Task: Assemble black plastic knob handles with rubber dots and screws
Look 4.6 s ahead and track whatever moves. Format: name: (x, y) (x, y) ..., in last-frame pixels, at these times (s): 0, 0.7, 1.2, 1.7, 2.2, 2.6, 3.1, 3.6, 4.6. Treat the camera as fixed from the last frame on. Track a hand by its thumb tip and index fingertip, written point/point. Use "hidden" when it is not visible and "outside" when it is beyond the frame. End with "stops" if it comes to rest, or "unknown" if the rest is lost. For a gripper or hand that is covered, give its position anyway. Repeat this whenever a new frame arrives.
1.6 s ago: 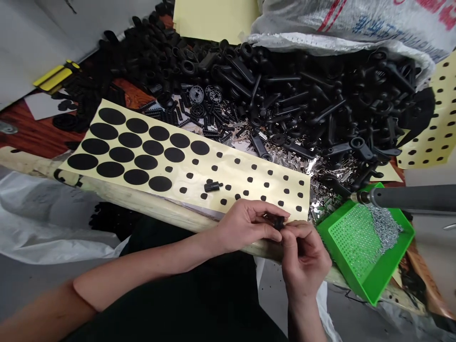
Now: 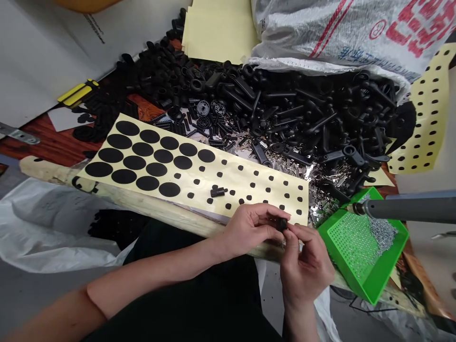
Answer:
black round knob with screw: (282, 224) (280, 220) (282, 222) (283, 222) (281, 221) (282, 219) (283, 224) (281, 222) (266, 211)
black cylindrical plastic handle piece: (218, 192) (218, 192) (218, 192) (218, 192) (218, 192) (218, 192) (218, 192) (218, 192) (253, 208)
left hand: (284, 238)/(290, 220) (284, 230)/(287, 214) (283, 231)/(288, 217) (282, 229)/(288, 215) (282, 230)/(290, 216) (282, 227)/(288, 212) (287, 234)/(292, 218) (230, 198)/(235, 181) (257, 216)/(258, 205)
right hand: (290, 232)/(287, 232) (295, 229)/(289, 223) (290, 227)/(287, 226) (295, 228)/(291, 225) (287, 229)/(285, 224) (295, 231)/(295, 223) (286, 230)/(287, 230) (289, 223)/(289, 224) (273, 211)/(273, 215)

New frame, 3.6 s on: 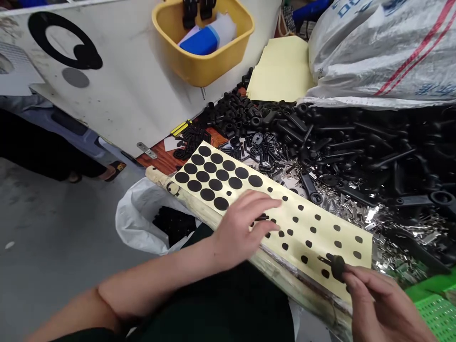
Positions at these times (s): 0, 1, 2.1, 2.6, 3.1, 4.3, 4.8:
black round knob with screw: (338, 267) (318, 248) (311, 249) (305, 250) (312, 251) (310, 252) (307, 245)
black cylindrical plastic handle piece: (259, 219) (299, 240) (293, 241) (294, 244) (300, 248) (299, 241) (296, 237)
left hand: (281, 224)/(287, 208) (306, 251)/(307, 239) (295, 247)/(302, 243) (290, 244)/(302, 247) (298, 251)/(310, 250) (301, 247)/(303, 241) (302, 245)/(300, 237)
right hand: (349, 270)/(348, 272) (328, 250)/(326, 255) (315, 253)/(318, 254) (308, 251)/(311, 254) (308, 256)/(321, 246) (306, 261)/(315, 245) (301, 255)/(311, 240)

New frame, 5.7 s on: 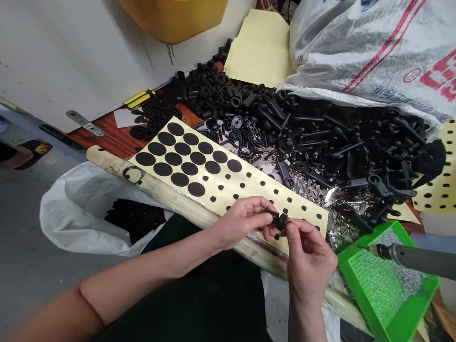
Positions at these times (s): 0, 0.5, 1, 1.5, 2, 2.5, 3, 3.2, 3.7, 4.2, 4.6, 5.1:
black round knob with screw: (282, 221) (274, 220) (274, 219) (282, 226) (283, 230) (281, 231) (281, 232) (281, 232) (280, 230) (276, 219) (274, 215) (272, 213)
black cylindrical plastic handle piece: (272, 216) (264, 217) (264, 216) (271, 224) (272, 227) (271, 227) (270, 226) (270, 225) (270, 224) (266, 216) (263, 211) (261, 210)
left hand: (277, 219)/(277, 215) (278, 234)/(284, 223) (277, 232)/(283, 219) (275, 232)/(287, 221) (274, 232)/(277, 229) (272, 233)/(275, 230) (273, 232)/(275, 229) (273, 231)/(274, 225) (272, 229)/(275, 226) (278, 221)/(273, 216) (278, 214)/(280, 206) (276, 215)/(277, 209)
right hand: (287, 225)/(287, 223) (281, 228)/(281, 227) (281, 225)/(280, 226) (282, 234)/(286, 227) (283, 237)/(284, 226) (279, 237)/(279, 231) (281, 237)/(281, 228) (280, 236)/(280, 225) (279, 237)/(280, 222) (277, 227)/(277, 210) (270, 219)/(284, 204) (279, 215)/(279, 217)

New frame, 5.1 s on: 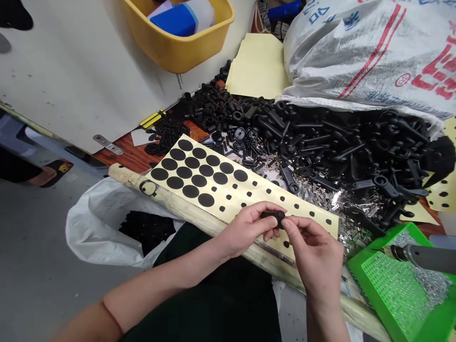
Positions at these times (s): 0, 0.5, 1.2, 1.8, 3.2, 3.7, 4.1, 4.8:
black round knob with screw: (279, 219) (279, 222) (278, 216) (283, 220) (286, 228) (285, 221) (280, 221) (280, 220)
black cylindrical plastic handle piece: (269, 216) (269, 219) (268, 216) (272, 217) (276, 224) (274, 218) (270, 216) (269, 217)
left hand: (283, 220)/(284, 214) (287, 237)/(286, 220) (283, 227)/(285, 217) (283, 224)/(277, 215) (282, 229)/(279, 224) (285, 223)/(283, 219) (285, 222)/(290, 215) (283, 227)/(291, 218)
right hand: (286, 220)/(286, 222) (287, 224)/(287, 228) (283, 223)/(284, 226) (282, 225)/(289, 227) (285, 233)/(288, 225) (283, 226)/(287, 217) (281, 231)/(286, 217) (289, 225)/(285, 229)

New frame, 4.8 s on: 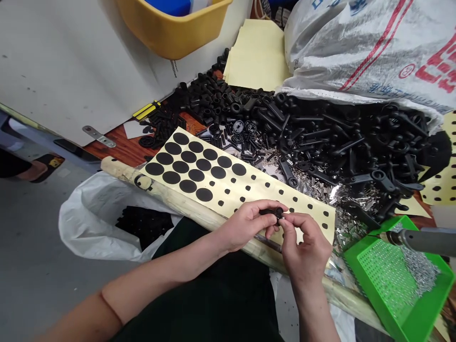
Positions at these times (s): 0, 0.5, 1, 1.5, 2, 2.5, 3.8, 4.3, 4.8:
black round knob with screw: (279, 214) (277, 213) (277, 210) (281, 215) (288, 218) (286, 220) (286, 220) (283, 218) (281, 213)
black cylindrical plastic handle piece: (268, 211) (267, 211) (267, 208) (270, 210) (276, 213) (275, 216) (276, 216) (276, 216) (270, 211)
left hand: (282, 220)/(290, 212) (280, 222)/(288, 209) (281, 215)/(286, 207) (282, 216)/(278, 211) (282, 218)/(283, 213) (282, 221)/(280, 217) (281, 219)/(280, 216) (282, 218)/(279, 215) (285, 217)/(289, 203)
right hand: (288, 218)/(284, 222) (284, 217)/(282, 221) (286, 215)/(283, 218) (280, 221)/(284, 221) (286, 225)/(292, 212) (284, 227)/(287, 214) (282, 224)/(286, 217) (282, 225)/(286, 215) (279, 220)/(284, 206)

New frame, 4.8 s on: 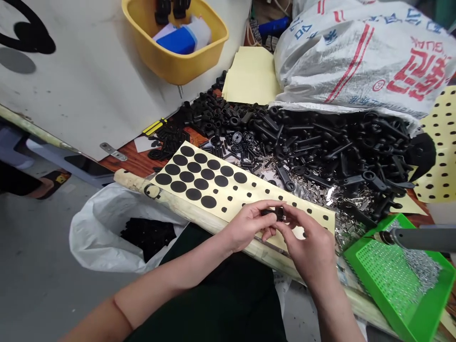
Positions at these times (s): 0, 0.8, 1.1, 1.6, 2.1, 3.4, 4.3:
black round knob with screw: (279, 214) (276, 216) (275, 216) (273, 215) (273, 214) (288, 224) (285, 226)
black cylindrical plastic handle piece: (269, 212) (267, 215) (267, 215) (264, 214) (264, 214) (277, 222) (275, 224)
left hand: (282, 216)/(286, 204) (283, 226)/(285, 214) (280, 227)/(285, 215) (278, 225)/(282, 213) (278, 225)/(282, 212) (287, 229)/(282, 223) (280, 229)/(275, 223)
right hand: (278, 220)/(282, 207) (287, 219)/(285, 225) (284, 220)/(283, 228) (280, 220)/(278, 226) (280, 219)/(279, 226) (288, 231)/(292, 225) (284, 233)/(285, 223)

